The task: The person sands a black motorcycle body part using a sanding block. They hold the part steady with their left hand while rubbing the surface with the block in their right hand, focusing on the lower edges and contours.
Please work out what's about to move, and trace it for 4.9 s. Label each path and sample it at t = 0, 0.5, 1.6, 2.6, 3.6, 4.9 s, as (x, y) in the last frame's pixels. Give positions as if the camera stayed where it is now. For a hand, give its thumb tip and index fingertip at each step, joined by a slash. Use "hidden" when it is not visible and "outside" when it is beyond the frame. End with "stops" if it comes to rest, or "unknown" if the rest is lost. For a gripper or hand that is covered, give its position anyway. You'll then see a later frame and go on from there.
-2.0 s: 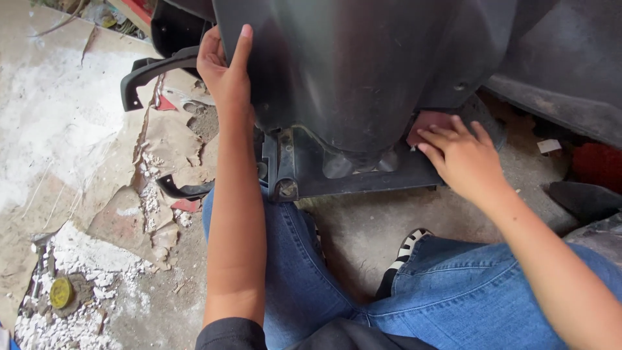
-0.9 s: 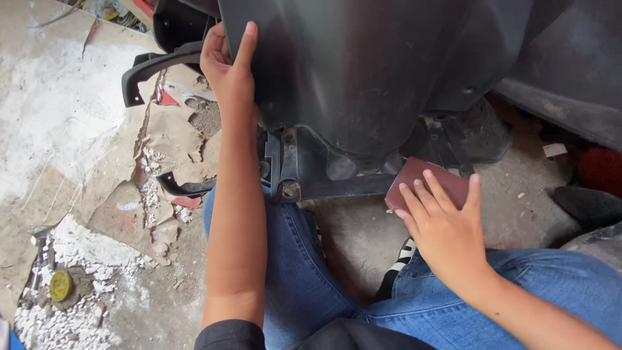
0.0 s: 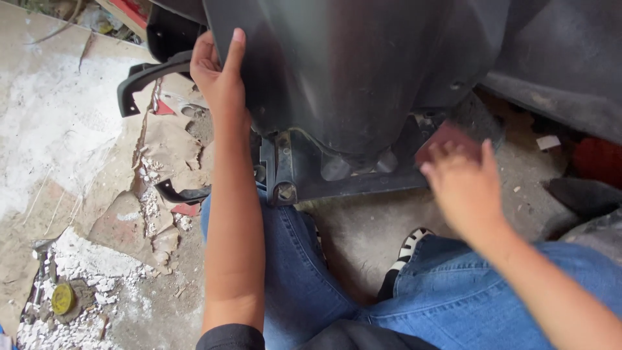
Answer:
reddish-brown sanding block: (448, 148) (401, 191) (414, 164) (381, 200) (363, 208) (315, 174)
left hand: (239, 34)/(232, 28) (242, 35)/(234, 28) (245, 35)/(238, 27) (247, 37)/(240, 30) (251, 38)/(242, 31) (241, 43)/(253, 38)
right hand: (429, 165)/(439, 146) (377, 217)/(384, 188) (392, 185)/(399, 162) (379, 238)/(365, 206) (355, 242)/(349, 211) (296, 195)/(301, 174)

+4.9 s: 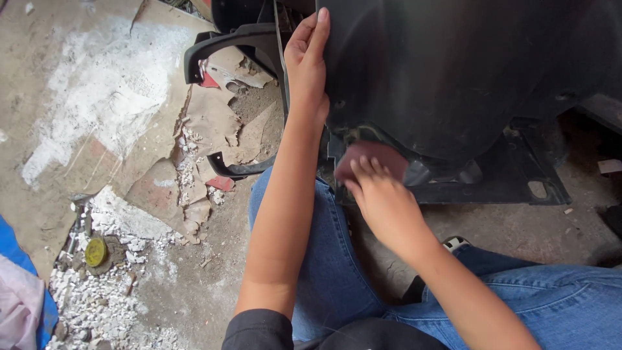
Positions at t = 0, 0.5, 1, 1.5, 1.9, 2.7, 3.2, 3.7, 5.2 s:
reddish-brown sanding block: (370, 165) (365, 146) (368, 164) (354, 167) (358, 153) (362, 151) (359, 188) (369, 205) outside
large black motorcycle body panel: (447, 86) (447, 83) (453, 83) (450, 87) (451, 88) (450, 87) (452, 88) (450, 86) (461, 50)
right hand: (349, 184)/(355, 163) (344, 162)/(356, 144) (346, 177)/(356, 160) (338, 193)/(339, 170) (343, 184)/(341, 165) (345, 170)/(352, 149) (343, 217)/(345, 187) (359, 241)/(357, 205) outside

